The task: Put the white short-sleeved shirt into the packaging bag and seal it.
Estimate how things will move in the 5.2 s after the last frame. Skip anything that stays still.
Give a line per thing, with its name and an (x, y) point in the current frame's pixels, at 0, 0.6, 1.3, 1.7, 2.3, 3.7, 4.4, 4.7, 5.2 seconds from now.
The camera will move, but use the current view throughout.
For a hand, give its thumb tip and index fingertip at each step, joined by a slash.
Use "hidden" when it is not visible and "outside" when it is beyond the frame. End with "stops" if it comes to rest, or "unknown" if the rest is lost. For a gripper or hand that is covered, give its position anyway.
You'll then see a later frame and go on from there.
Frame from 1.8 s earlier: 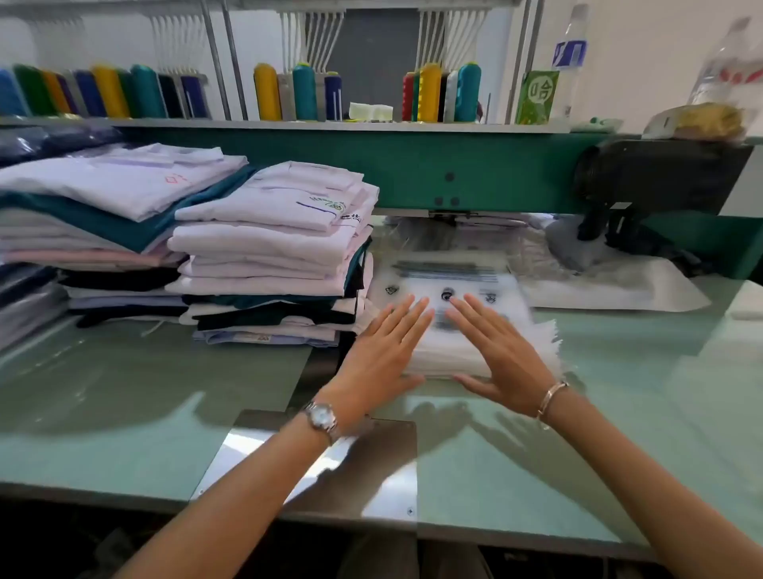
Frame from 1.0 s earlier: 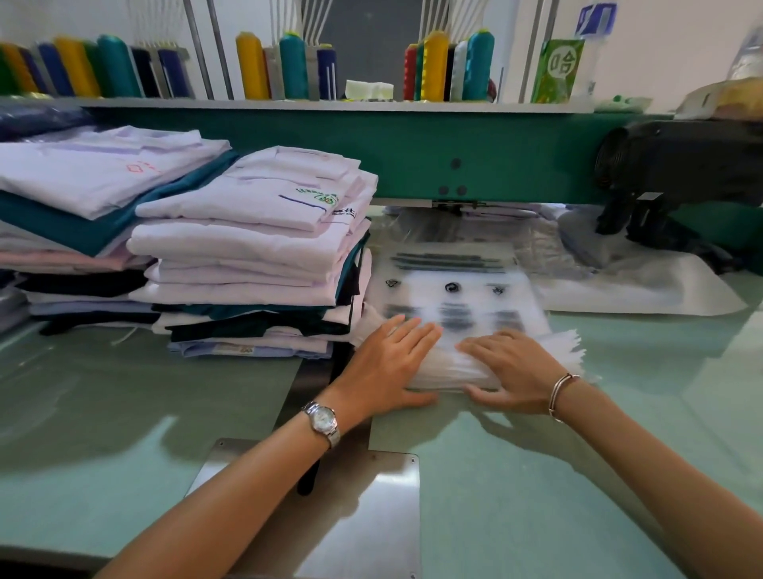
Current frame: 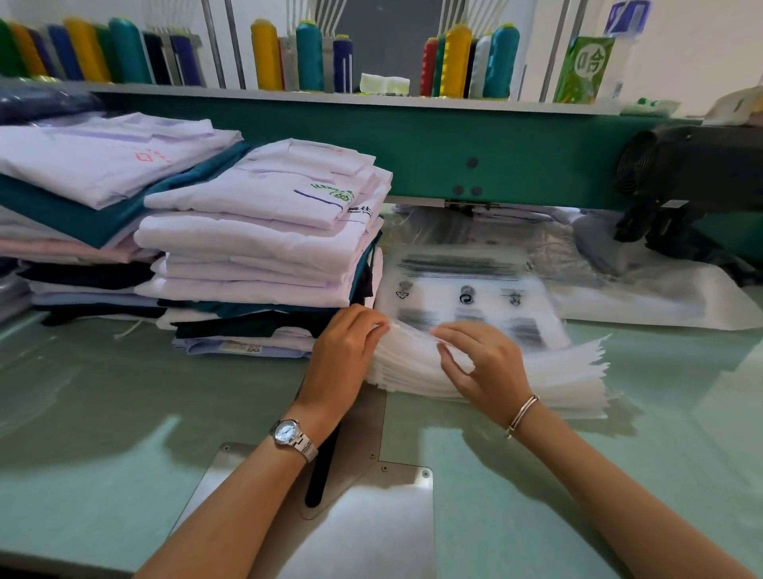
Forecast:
left hand: (381, 326)/(384, 322) (377, 336)/(382, 331) (373, 332)/(378, 322) (360, 326)/(366, 315) (367, 322)/(372, 314) (427, 381)/(448, 371) (434, 319)/(437, 311) (332, 230)/(326, 190) (309, 166)/(288, 207)
right hand: (442, 343)/(436, 332) (416, 338)/(416, 337) (569, 341)/(564, 341) (610, 347)/(603, 344) (494, 347)/(487, 335) (511, 294)/(511, 297) (483, 348)/(484, 344) (480, 354)/(478, 339) (481, 353)/(476, 332)

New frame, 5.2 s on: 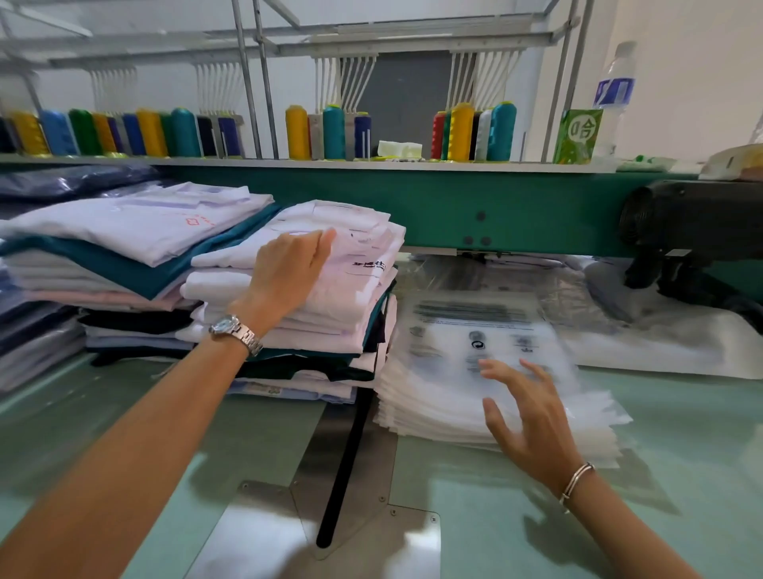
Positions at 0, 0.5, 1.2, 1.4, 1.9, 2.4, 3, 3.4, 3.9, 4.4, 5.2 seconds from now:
white shirt with green logo and blue pocket trim: (304, 232) (302, 252) (362, 334) (374, 339) (473, 402) (552, 422) (590, 431) (610, 466) (636, 522) (646, 483) hidden
clear zip packaging bag: (483, 358) (483, 358) (483, 358) (483, 358) (483, 358) (483, 358) (468, 360) (454, 367) (514, 335) (533, 345) (521, 373)
left hand: (330, 230)/(311, 264) (390, 214)/(369, 273) (305, 315)/(275, 311) (315, 345)/(322, 346) (431, 396)/(453, 338) (583, 435)/(557, 394) (450, 390)/(450, 367) (422, 356)/(444, 371) (439, 355)/(457, 319) (446, 353)/(500, 310) (504, 354)/(577, 312)
right hand: (486, 398)/(481, 376) (469, 276)/(453, 281) (428, 324)/(414, 287) (436, 337)/(418, 307) (482, 355)/(473, 366) (521, 362)/(556, 374) (566, 380)/(590, 394) (574, 403)/(614, 430) (610, 478)/(598, 489) (588, 429)/(622, 435) unknown

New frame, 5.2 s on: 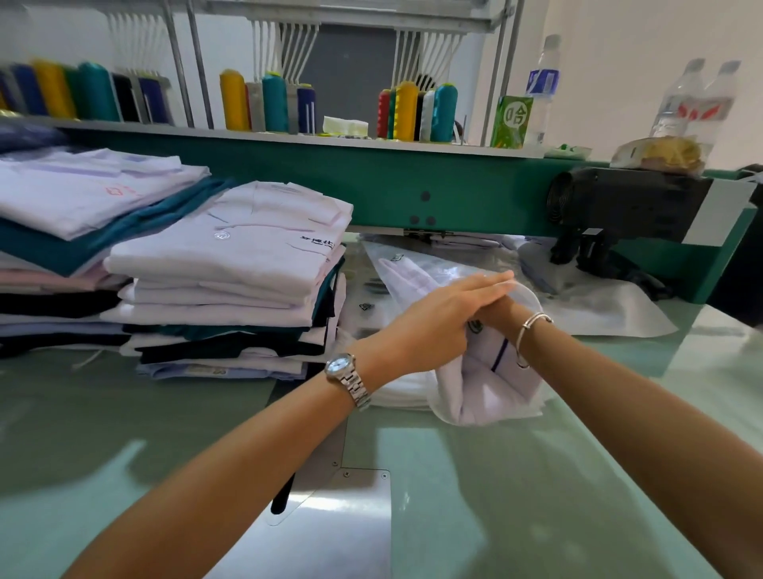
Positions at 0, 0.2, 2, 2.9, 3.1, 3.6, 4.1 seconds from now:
clear zip packaging bag: (459, 334) (456, 328) (433, 346) (423, 344) stops
left hand: (444, 319)/(507, 278) (442, 319)/(508, 284) (361, 394)/(374, 351) (399, 318)/(382, 288) (402, 309)/(379, 290) (407, 309)/(363, 287) (422, 362)/(398, 342)

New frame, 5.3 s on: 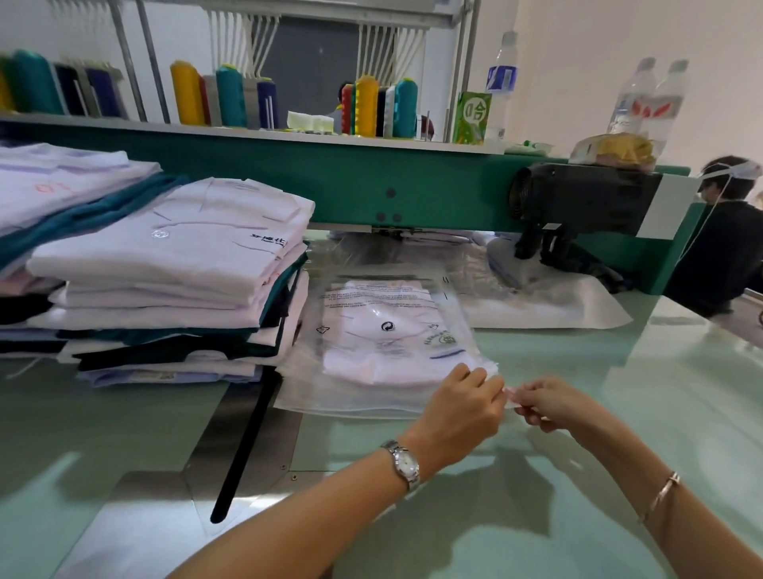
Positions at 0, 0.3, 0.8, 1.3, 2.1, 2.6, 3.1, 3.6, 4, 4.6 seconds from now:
white shirt with green logo and blue pocket trim: (391, 334) (391, 334) (391, 334) (391, 334) (390, 333) (390, 333) (393, 333) (503, 310) (626, 355) (620, 385)
clear zip packaging bag: (391, 344) (392, 341) (389, 339) (388, 339) (391, 342) (392, 342) (393, 344) (502, 324) (630, 372) (625, 401)
left hand: (481, 403)/(480, 412) (401, 387)/(400, 400) (293, 377)/(285, 388) (335, 340)/(325, 340) (306, 328)/(305, 329) (310, 324)/(307, 325) (327, 303)/(341, 301) (450, 284)/(441, 256) (559, 357)/(541, 312) (540, 397)/(525, 359)
right hand: (504, 391)/(520, 408) (506, 386)/(523, 403) (505, 388)/(522, 405) (482, 327)/(507, 352) (462, 333)/(471, 330) (455, 335)/(460, 329) (451, 315)/(439, 301) (565, 296)/(551, 286) (687, 341)/(682, 329) (693, 386)/(674, 372)

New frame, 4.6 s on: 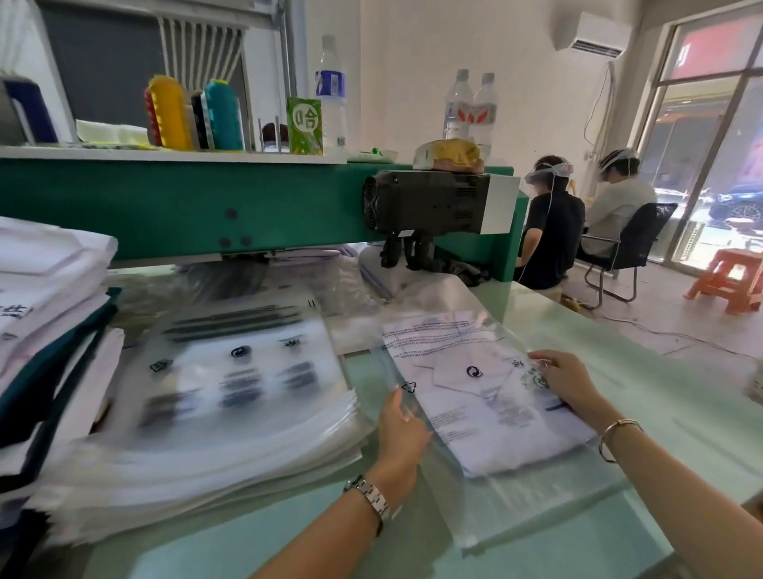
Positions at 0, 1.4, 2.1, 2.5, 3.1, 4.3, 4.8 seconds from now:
white shirt with green logo and blue pocket trim: (483, 389) (436, 399) stops
clear zip packaging bag: (489, 406) (433, 417) stops
clear zip packaging bag: (232, 380) (243, 380) (226, 384) (215, 386) (198, 386) (174, 397) (162, 402)
left hand: (412, 423)/(395, 382) (127, 464)/(151, 417) (78, 459)/(97, 443) (100, 465)/(102, 456) (45, 461)/(51, 460) (37, 459)/(41, 452) (39, 461)/(41, 448)
right hand: (543, 369)/(527, 359) (162, 437)/(155, 435) (166, 440)/(166, 443) (113, 470)/(119, 451) (243, 416)/(246, 415) (201, 431)/(202, 426) (228, 435)/(228, 442)

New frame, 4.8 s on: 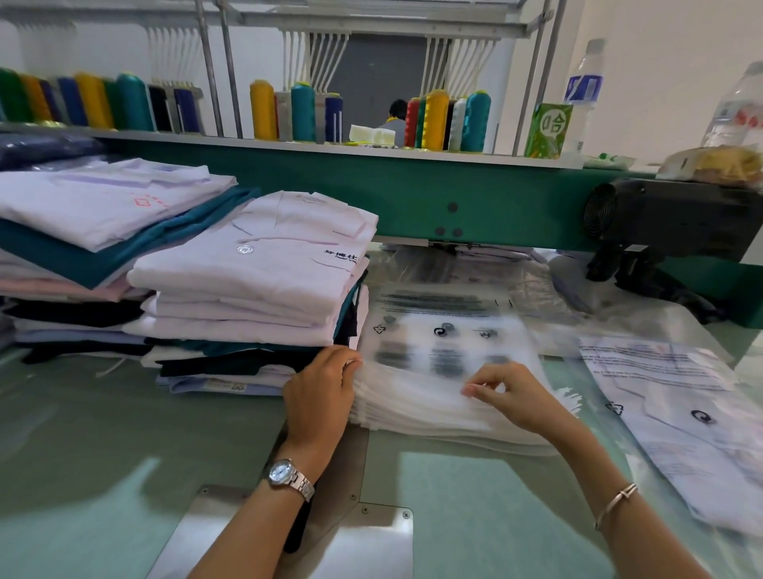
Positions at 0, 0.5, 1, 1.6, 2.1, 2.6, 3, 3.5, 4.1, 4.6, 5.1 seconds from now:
clear zip packaging bag: (446, 346) (449, 348) (452, 341) (458, 348) (454, 357) (464, 361) (498, 370) stops
white shirt with black lettering: (269, 248) (269, 248) (269, 248) (269, 248) (269, 248) (272, 241) (279, 239) (300, 288) (335, 329) (383, 364) (491, 410)
left hand: (358, 361)/(358, 354) (415, 395)/(437, 363) (417, 414)/(426, 411) (450, 393)/(446, 385) (341, 315)/(317, 259) (333, 277)/(324, 266) (319, 222)/(306, 238) (428, 304)/(424, 295) (262, 326)/(259, 339) (306, 346)/(320, 316) (457, 394)/(492, 360)
right hand: (465, 390)/(464, 395) (467, 363)/(467, 367) (482, 342)/(478, 343) (472, 374)/(471, 369) (467, 388)/(467, 382) (458, 400)/(465, 395) (454, 347)/(436, 349) (397, 251)/(371, 270) (415, 338)/(408, 338) (460, 350)/(420, 315) (438, 324)/(477, 363)

